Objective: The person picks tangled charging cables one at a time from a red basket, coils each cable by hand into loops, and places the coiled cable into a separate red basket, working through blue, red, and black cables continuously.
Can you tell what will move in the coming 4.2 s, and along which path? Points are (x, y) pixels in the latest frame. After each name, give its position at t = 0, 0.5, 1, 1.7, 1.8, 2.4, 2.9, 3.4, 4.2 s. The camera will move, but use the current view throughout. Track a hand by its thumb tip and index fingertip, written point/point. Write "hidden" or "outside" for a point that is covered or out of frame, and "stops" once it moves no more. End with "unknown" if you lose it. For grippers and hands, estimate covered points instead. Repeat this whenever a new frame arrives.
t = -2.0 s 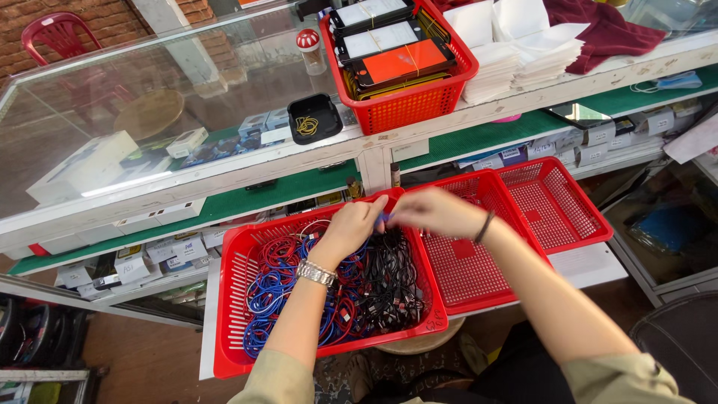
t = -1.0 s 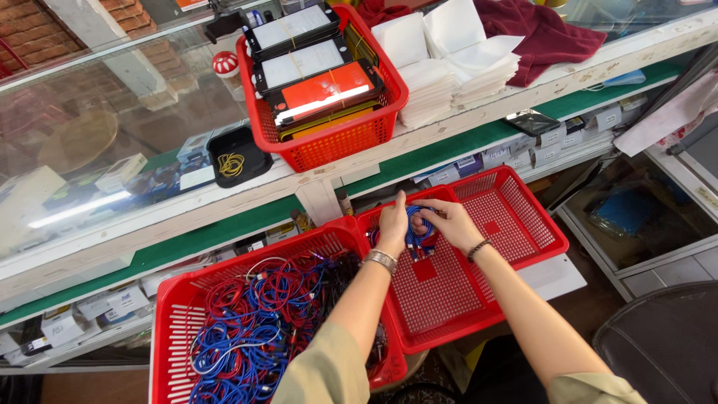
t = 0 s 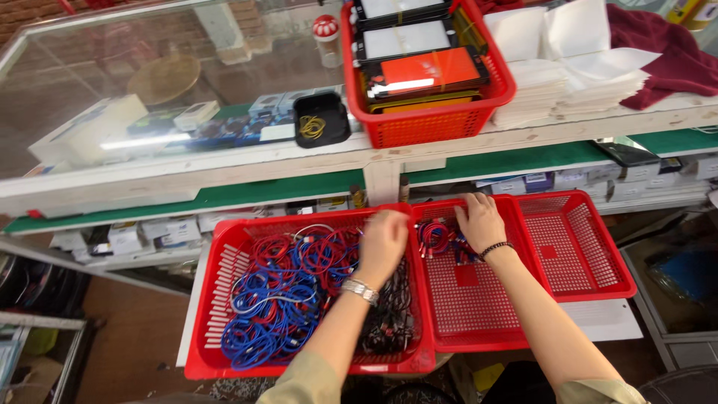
blue charging cable: (461, 244) (474, 231) stops
red charging cable: hidden (326, 241) (313, 191) (327, 213) (321, 212) (414, 188) (372, 228) (361, 217) (350, 210)
left hand: (401, 227)/(401, 223) (315, 232)/(314, 225) (244, 189)/(240, 178) (306, 195)/(322, 206) (302, 197)/(315, 208) (317, 203)/(344, 221) (342, 219)/(353, 211) (340, 216)/(343, 211) (327, 211)/(329, 207)
right hand: (457, 207)/(460, 195) (338, 262)/(336, 247) (328, 191)/(329, 212) (338, 257)/(346, 256) (348, 255)/(352, 259) (385, 212)/(380, 218) (371, 213)/(370, 205) (353, 211)/(354, 217) (390, 223)/(388, 185)

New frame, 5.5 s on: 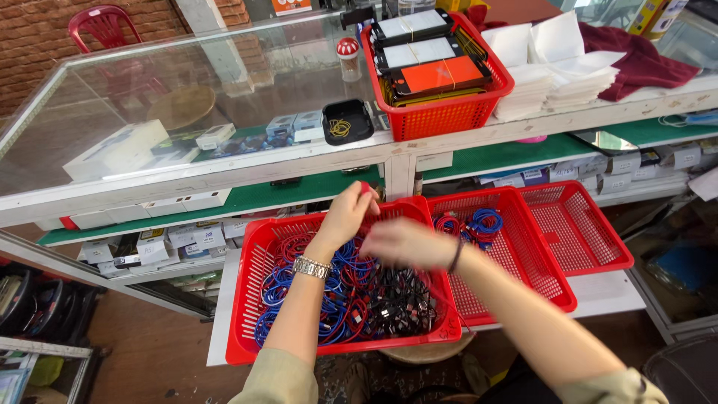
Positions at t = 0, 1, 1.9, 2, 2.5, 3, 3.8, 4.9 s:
red charging cable: (368, 196) (397, 211) (408, 205) (416, 205) (456, 209) (470, 232) (460, 250) hidden
left hand: (370, 188)/(375, 196) (395, 201)/(397, 222) (411, 198)/(404, 209) (412, 197)/(411, 214) (449, 199)/(449, 225) (465, 200)/(467, 239) (352, 234)/(350, 237) (331, 192)/(335, 188)
right hand: (373, 249)/(370, 257) (423, 201)/(413, 206) (410, 235)/(410, 226) (425, 226)/(427, 217) (452, 211)/(454, 203) (474, 234)/(470, 223) (452, 251)/(461, 246) (369, 203)/(355, 210)

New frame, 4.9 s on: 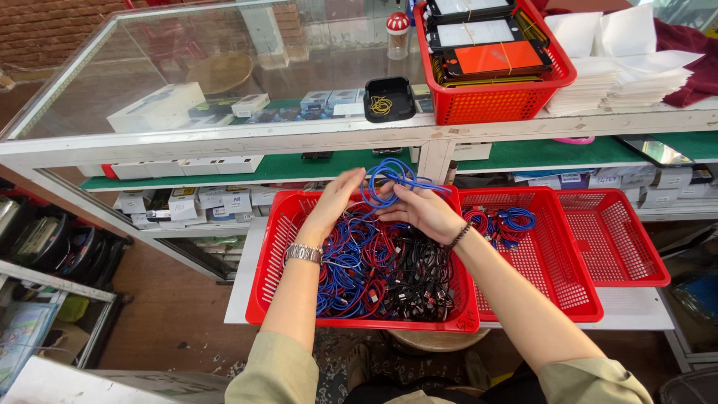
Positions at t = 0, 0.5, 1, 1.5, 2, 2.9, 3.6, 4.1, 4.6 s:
blue charging cable: (393, 183) (390, 191) (392, 186) (411, 187) (382, 178) (379, 177) (354, 167) (372, 163) (416, 196)
left hand: (362, 171)/(366, 168) (385, 183)/(393, 185) (383, 182)/(390, 182) (401, 212)/(405, 217) (396, 184)/(386, 200) (357, 167)/(370, 184) (363, 170)/(366, 175) (380, 164)/(385, 165) (387, 203)/(384, 221)
right hand: (400, 187)/(384, 192) (406, 224)/(410, 198) (411, 223)/(411, 235) (415, 167)/(396, 170) (383, 208)/(384, 208) (405, 196)/(399, 173) (379, 244)/(374, 262) (393, 219)/(386, 235) (454, 165)/(451, 169)

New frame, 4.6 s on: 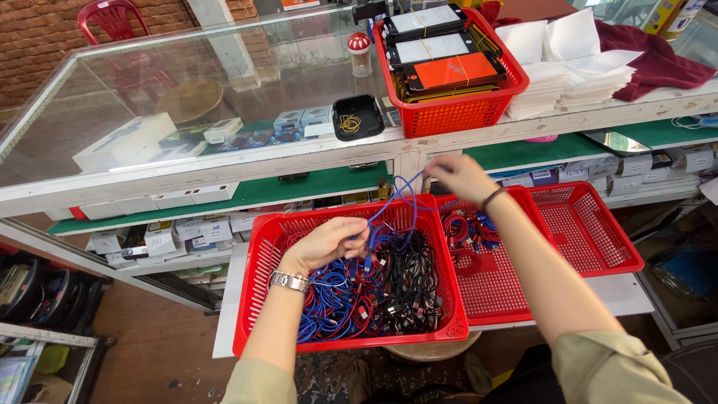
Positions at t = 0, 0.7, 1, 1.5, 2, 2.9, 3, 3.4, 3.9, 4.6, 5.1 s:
blue charging cable: (393, 208) (372, 206) (365, 212) (365, 219) (338, 183) (371, 216) (373, 220) (377, 221) (419, 213) (485, 258) (462, 257)
left hand: (364, 217)/(363, 236) (345, 195)/(355, 222) (351, 197)/(364, 219) (354, 203)/(372, 226) (337, 168)/(349, 170) (364, 211)/(365, 234) (365, 199)/(375, 219) (375, 209)/(377, 237) (407, 204)/(402, 229) (467, 249)/(463, 251) (462, 314)/(459, 300)
right hand: (426, 173)/(424, 177) (399, 220)/(388, 208) (376, 210)/(375, 202) (392, 196)/(388, 200) (363, 242)/(354, 255) (408, 192)/(404, 196) (402, 193)/(395, 195) (408, 204)/(400, 208) (428, 209)/(425, 203) (471, 257)/(467, 249) (458, 256)/(456, 246)

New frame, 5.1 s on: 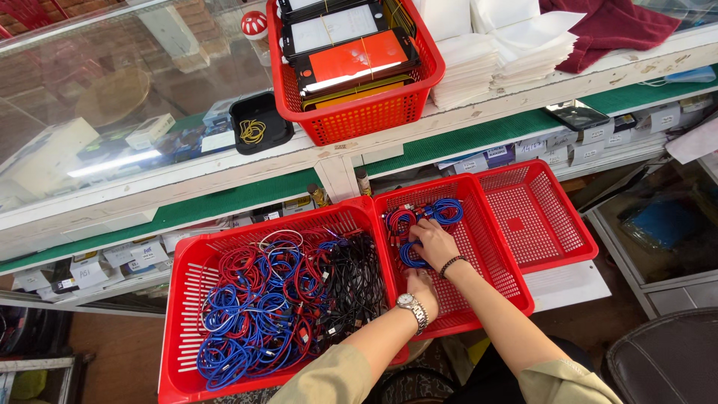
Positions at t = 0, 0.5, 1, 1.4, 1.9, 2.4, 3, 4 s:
blue charging cable: (413, 254) (405, 246) (395, 250) (384, 266) stops
red charging cable: hidden hidden hidden hidden (280, 217) (310, 243) (317, 220) (339, 227)
left hand: (427, 301)/(424, 286) (432, 295)/(436, 264) (331, 235)/(337, 227) (301, 261)/(295, 263) (224, 200)/(232, 206) (291, 237)/(292, 230) (301, 215)/(313, 199) (312, 206)/(322, 215)
right hand: (415, 246)/(413, 236) (408, 255)/(402, 240) (411, 248)/(406, 236) (402, 219)/(403, 211) (289, 246)/(290, 219) (300, 203)/(292, 199) (297, 205)/(287, 187) (315, 194)/(305, 190)

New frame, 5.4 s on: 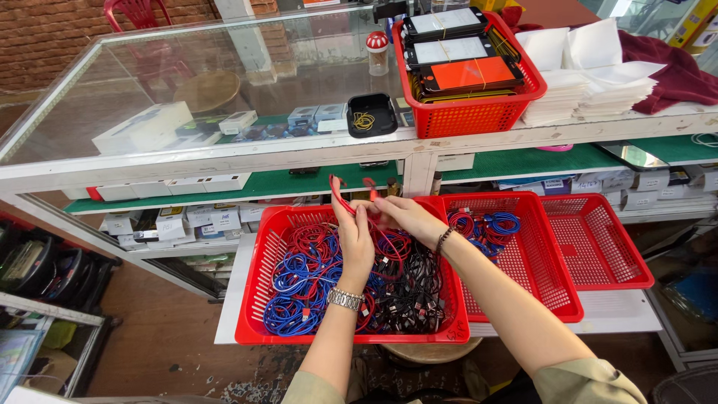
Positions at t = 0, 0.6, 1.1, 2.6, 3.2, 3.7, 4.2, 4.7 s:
red charging cable: (365, 213) (396, 234) (376, 189) (344, 179) (369, 173) (388, 171) (382, 176) (399, 204)
left hand: (361, 204)/(332, 178) (360, 198)/(371, 197) (277, 174)/(289, 189) (351, 151)/(361, 151) (372, 147)/(377, 155) (370, 156)/(377, 180) (364, 158)/(376, 170) (369, 218)/(354, 227)
right hand: (382, 199)/(372, 210) (398, 194)/(390, 213) (437, 192)/(440, 210) (362, 236)/(353, 246) (395, 208)/(387, 222) (401, 211)/(392, 222) (405, 207)/(398, 219) (463, 179)/(462, 182)

